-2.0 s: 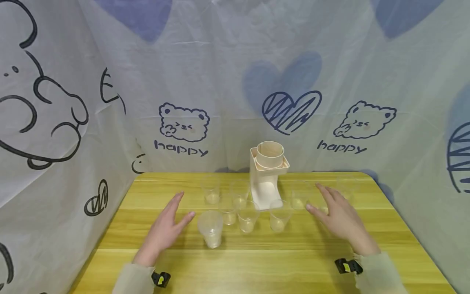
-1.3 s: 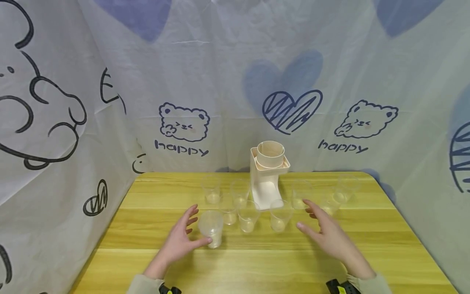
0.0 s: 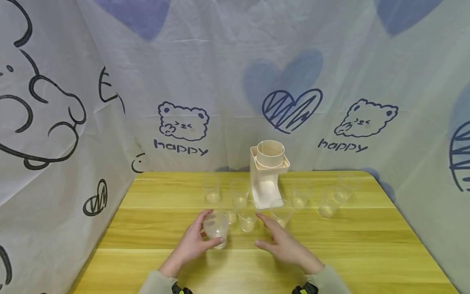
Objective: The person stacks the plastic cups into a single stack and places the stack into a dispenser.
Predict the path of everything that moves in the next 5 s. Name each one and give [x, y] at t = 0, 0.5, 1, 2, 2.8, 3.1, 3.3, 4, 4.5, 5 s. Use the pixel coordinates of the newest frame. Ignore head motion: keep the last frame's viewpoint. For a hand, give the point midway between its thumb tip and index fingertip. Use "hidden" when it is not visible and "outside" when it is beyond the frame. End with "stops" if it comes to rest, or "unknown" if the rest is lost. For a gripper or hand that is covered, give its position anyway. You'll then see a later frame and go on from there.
clear plastic cup: [248, 218] [248, 218] [248, 218] [248, 219] [247, 220] [250, 219] [253, 216] [255, 206] [242, 205] [234, 208]
right hand: [254, 221] [250, 210] [249, 206] [246, 206] [247, 209] [249, 205] [251, 201] [249, 194] [239, 196] [235, 198]

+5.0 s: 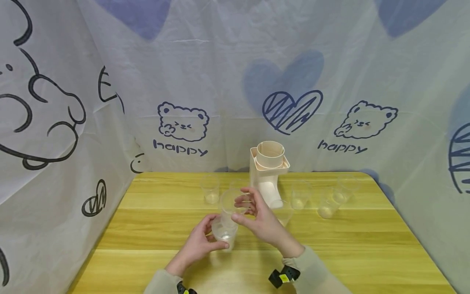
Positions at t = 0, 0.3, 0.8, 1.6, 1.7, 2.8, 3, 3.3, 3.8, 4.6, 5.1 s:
clear plastic cup: [234, 209] [233, 211] [231, 216] [228, 224] [228, 224] [227, 228] [227, 228] [228, 229] [228, 228] hidden hidden
right hand: [235, 199] [235, 200] [231, 205] [230, 213] [230, 214] [230, 218] [229, 219] [229, 219] [230, 219] [262, 205] [277, 201]

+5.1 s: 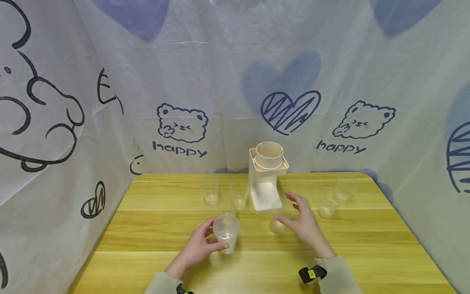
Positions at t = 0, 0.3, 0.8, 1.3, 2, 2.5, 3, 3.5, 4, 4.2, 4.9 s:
stack of clear plastic cups: [227, 234] [227, 234] [228, 234] [240, 234] [248, 232] stops
clear plastic cup: [279, 218] [278, 218] [277, 217] [277, 217] [278, 216] [277, 216] [279, 212] [278, 203] [265, 202] [261, 204] [255, 212]
left hand: [226, 226] [225, 226] [227, 227] [238, 227] [244, 225] stops
right hand: [276, 201] [277, 203] [276, 203] [276, 203] [275, 205] [274, 205] [279, 200] [278, 194] [268, 195] [262, 196] [252, 202]

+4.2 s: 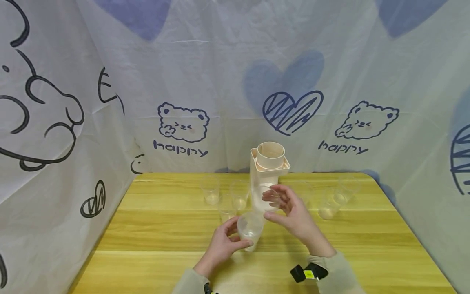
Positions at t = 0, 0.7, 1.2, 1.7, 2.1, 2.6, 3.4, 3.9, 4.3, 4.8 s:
clear plastic cup: [263, 205] [256, 213] [253, 219] [252, 224] [251, 226] [250, 227] [250, 229] [250, 228] [251, 228] hidden
right hand: [264, 197] [253, 203] [252, 208] [252, 214] [251, 217] [251, 219] [251, 219] [251, 219] [252, 219] [260, 215]

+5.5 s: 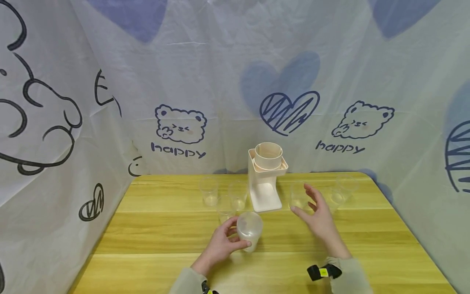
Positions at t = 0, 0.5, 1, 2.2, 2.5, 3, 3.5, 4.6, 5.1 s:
clear plastic cup: [299, 197] [299, 197] [299, 197] [295, 199] [295, 201] [294, 204] [290, 206] [278, 202] [270, 203]
right hand: [293, 192] [294, 185] [290, 184] [291, 188] [291, 189] [291, 192] [286, 192] [277, 191] [269, 196]

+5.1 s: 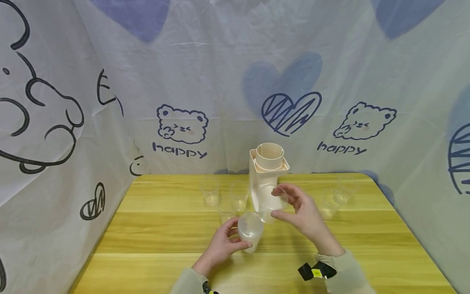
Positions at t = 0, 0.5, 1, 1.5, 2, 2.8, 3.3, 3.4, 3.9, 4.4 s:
clear plastic cup: [271, 204] [263, 207] [257, 214] [253, 220] [252, 224] [252, 227] [251, 228] [252, 229] hidden hidden
right hand: [270, 196] [264, 199] [255, 205] [253, 210] [253, 214] [253, 219] [252, 219] [252, 220] [251, 223] [250, 224]

